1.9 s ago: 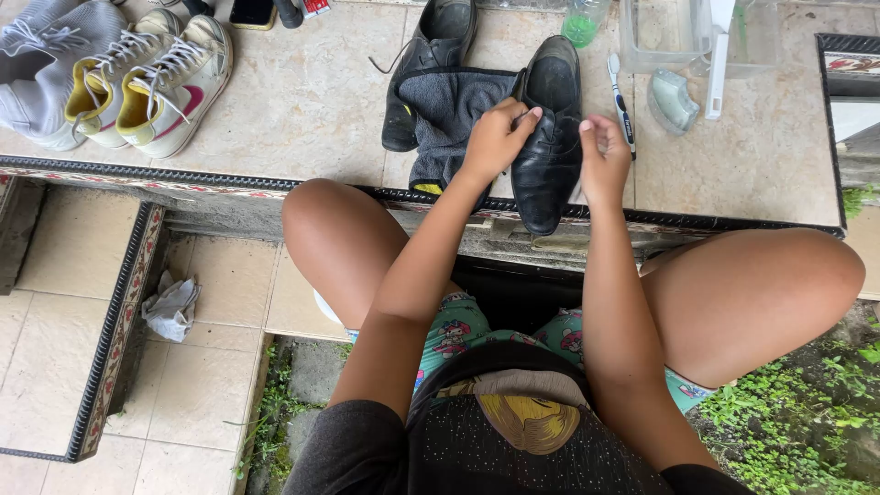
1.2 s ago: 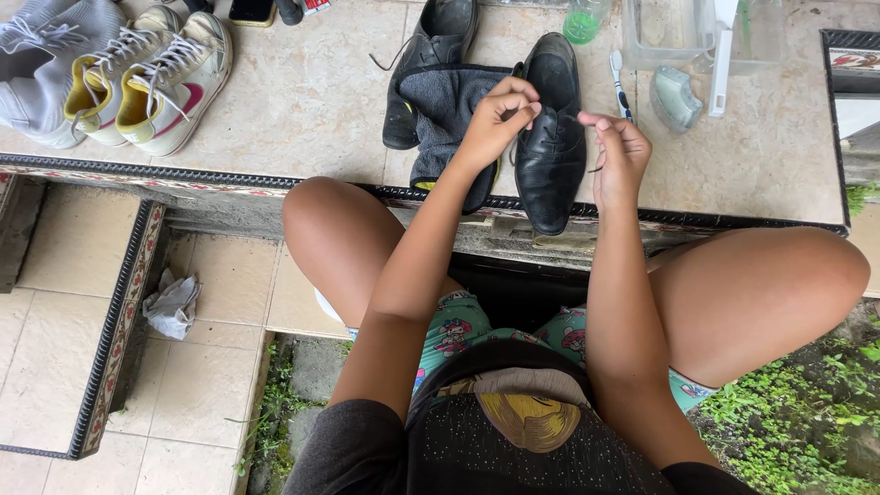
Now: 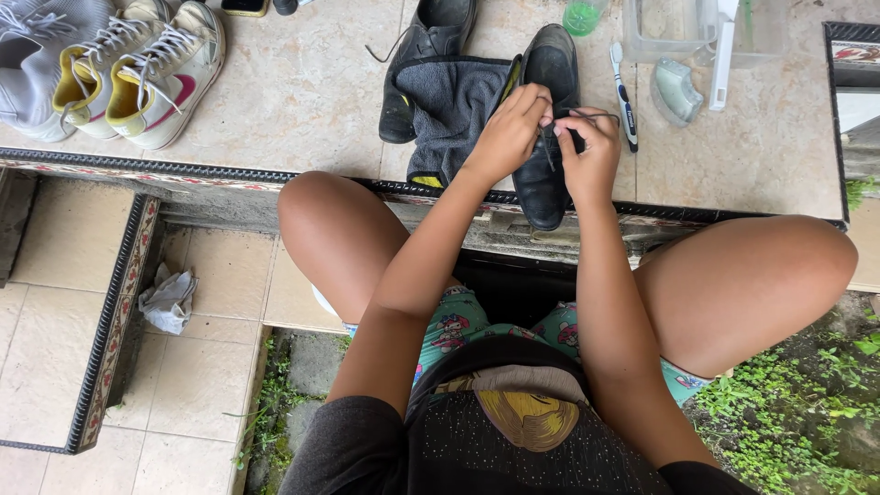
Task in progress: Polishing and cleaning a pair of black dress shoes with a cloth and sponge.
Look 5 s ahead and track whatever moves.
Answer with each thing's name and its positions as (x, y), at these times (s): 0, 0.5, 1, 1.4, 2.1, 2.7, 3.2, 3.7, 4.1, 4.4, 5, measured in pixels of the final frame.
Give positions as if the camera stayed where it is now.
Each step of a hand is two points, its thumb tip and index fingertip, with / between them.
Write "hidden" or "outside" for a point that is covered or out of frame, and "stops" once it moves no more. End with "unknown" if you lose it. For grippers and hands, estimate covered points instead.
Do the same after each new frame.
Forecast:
left hand: (542, 123)/(544, 117) (535, 121)/(551, 102) (532, 122)/(541, 103) (541, 126)/(533, 102) (528, 110)/(546, 57) (532, 121)/(544, 114) (535, 119)/(548, 113) (532, 104)/(526, 112) (522, 103)/(517, 107) (516, 103)/(529, 88) (598, 138)/(602, 122)
right hand: (557, 131)/(560, 124) (561, 133)/(556, 124) (559, 131)/(551, 116) (567, 130)/(558, 128) (562, 121)/(559, 113) (575, 105)/(576, 94) (585, 91)/(586, 81) (602, 100)/(599, 91) (609, 109)/(608, 101) (652, 107)/(656, 82) (564, 117)/(567, 85)

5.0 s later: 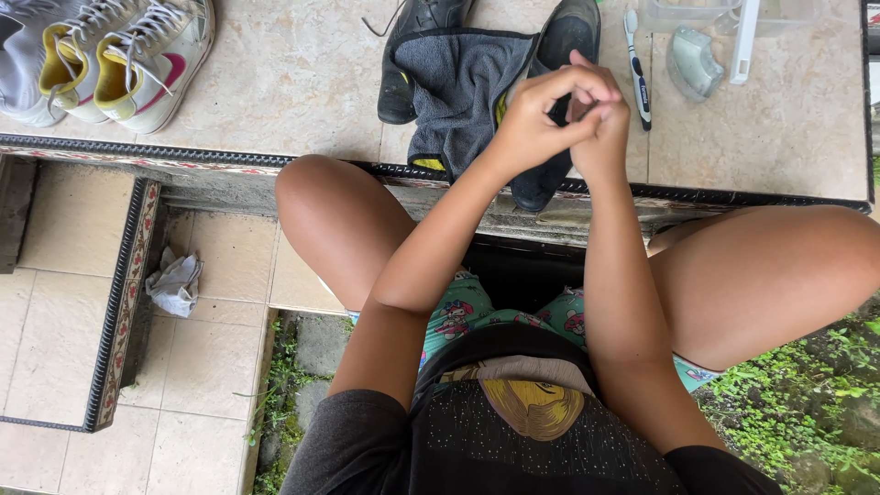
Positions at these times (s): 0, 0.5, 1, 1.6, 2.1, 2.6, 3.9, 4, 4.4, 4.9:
gray and yellow cloth: (458, 94) (460, 99) (461, 101) (489, 55) (661, 91) (663, 109) (612, 133) (615, 131) (609, 126) (617, 132)
left hand: (603, 117)/(608, 100) (473, 91)/(456, 45) (509, 97)/(484, 82) (481, 29)/(489, 18) (552, 95)/(571, 71) (555, 103)/(557, 94) (599, 126)/(578, 141) (603, 134)/(583, 142) (536, 97)/(568, 80) (572, 109)/(589, 114)
right hand: (568, 95)/(572, 60) (658, 88)/(650, 60) (652, 78)/(608, 92) (597, 74)/(573, 58) (761, 77)/(742, 50) (753, 90)/(705, 70) (563, 103)/(564, 91) (568, 104)/(569, 85) (572, 117)/(582, 80) (557, 108)/(561, 82)

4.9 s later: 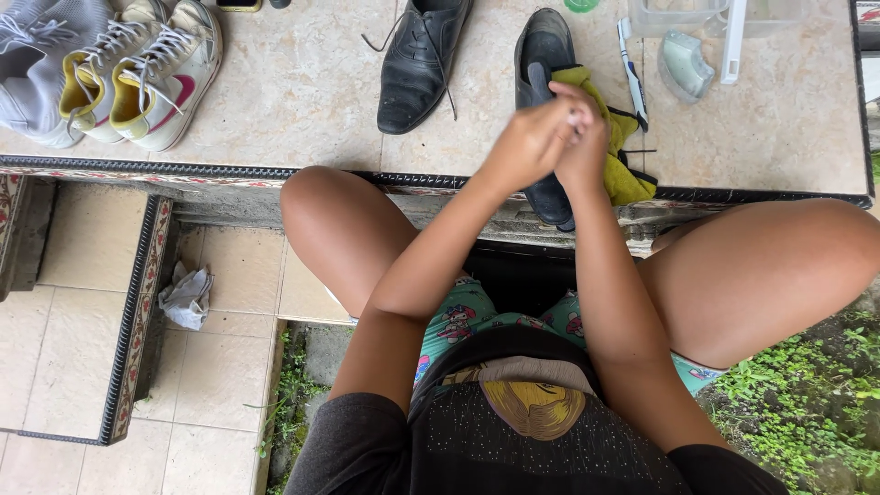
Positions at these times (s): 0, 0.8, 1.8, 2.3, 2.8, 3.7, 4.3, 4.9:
gray and yellow cloth: (609, 132) (588, 130) (610, 116) (614, 114) (644, 116) (636, 118) (627, 120) (610, 135)
left hand: (563, 111)/(580, 116) (525, 106)/(539, 86) (546, 110)/(545, 102) (545, 99)/(544, 109) (521, 82)/(532, 95) (578, 123)/(581, 99) (576, 99)/(567, 101) (565, 87)/(576, 83)
right hand: (550, 110)/(552, 85) (567, 116)/(577, 88) (624, 95)/(644, 74) (634, 93)/(659, 75) (701, 97)/(728, 86) (679, 102)/(692, 89) (665, 103)/(682, 86) (556, 107)/(566, 79)

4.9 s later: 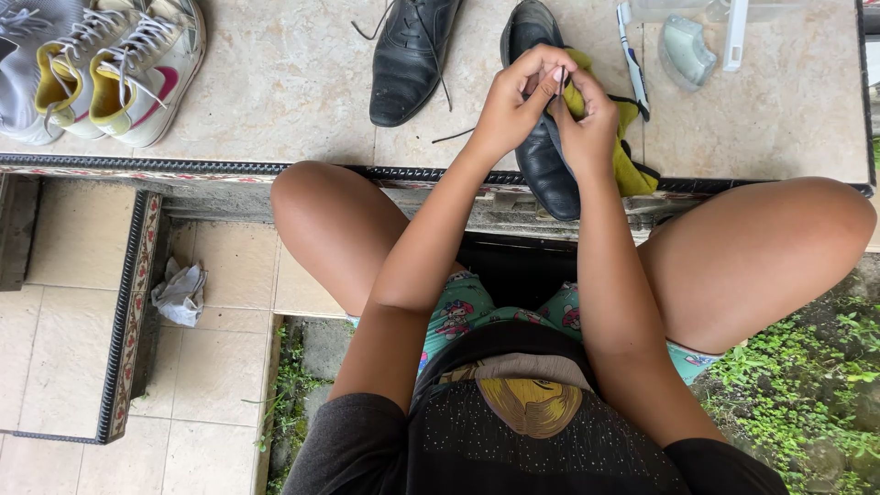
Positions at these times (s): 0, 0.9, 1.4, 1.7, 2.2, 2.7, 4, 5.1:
gray and yellow cloth: (609, 127) (588, 122) (591, 118) (600, 106) (615, 100) (623, 96) (582, 137) (610, 137)
left hand: (563, 77)/(574, 73) (534, 113)/(529, 44) (548, 94)/(536, 53) (550, 93)/(536, 52) (552, 102)/(564, 60) (558, 82)/(557, 81) (527, 66)/(533, 58) (547, 83)/(559, 72)
right hand: (554, 99)/(563, 70) (561, 100)/(565, 87) (573, 95)/(574, 99) (603, 84)/(605, 68) (624, 81)/(619, 75) (637, 76)/(634, 62) (570, 104)/(564, 98) (551, 120)/(553, 92)

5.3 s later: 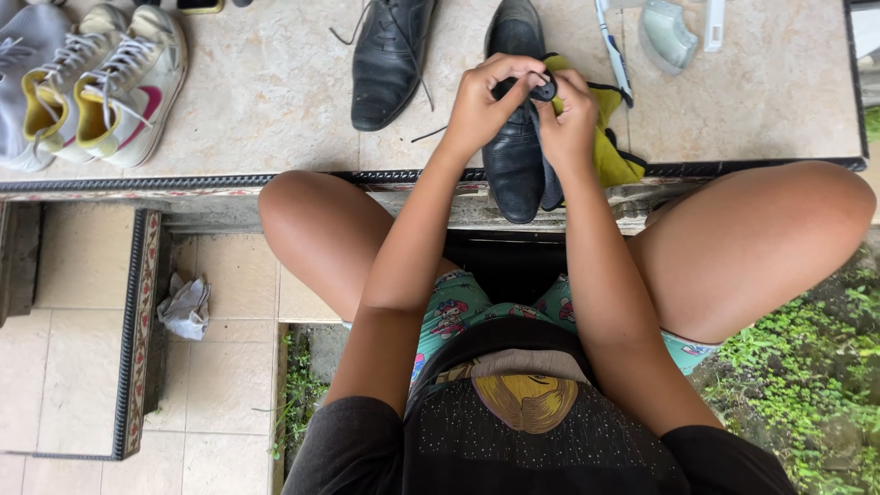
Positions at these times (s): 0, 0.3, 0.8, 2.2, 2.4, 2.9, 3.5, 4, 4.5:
gray and yellow cloth: (591, 127) (596, 127) (597, 125) (587, 117) (609, 107) (563, 145) (538, 150) stops
left hand: (531, 83)/(541, 66) (504, 95)/(517, 58) (510, 89)/(528, 63) (504, 62)/(503, 63) (492, 68)/(490, 72) (489, 66)/(489, 72) (482, 76)/(482, 101) (503, 65)/(509, 84) (460, 37)/(476, 26)
right hand: (537, 96)/(534, 77) (537, 102)/(536, 81) (566, 86)/(565, 71) (620, 53)/(626, 41) (669, 46)/(667, 37) (541, 104)/(531, 86) (528, 92)/(531, 66) (539, 74)/(546, 74) (615, 55)/(596, 58)

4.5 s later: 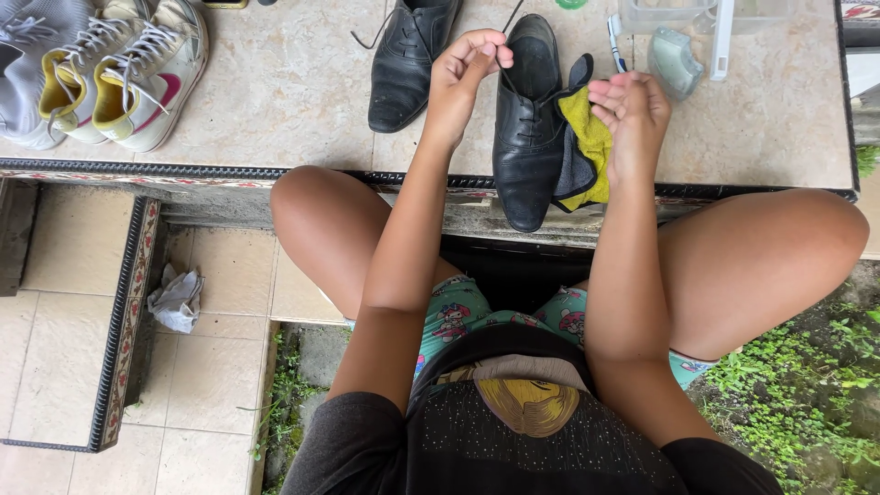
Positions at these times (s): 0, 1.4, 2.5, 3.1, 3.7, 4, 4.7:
left hand: (490, 47)/(505, 39) (538, 110)/(581, 93) (540, 82)/(550, 94) (555, 110)/(553, 101) (554, 87)/(567, 82) (554, 91)/(553, 105) (513, 51)/(515, 89)
right hand: (632, 78)/(614, 79) (566, 96)/(578, 80) (554, 110)/(538, 97) (585, 83)/(579, 66) (558, 96)/(566, 82) (555, 96)/(567, 89) (622, 69)/(636, 69)

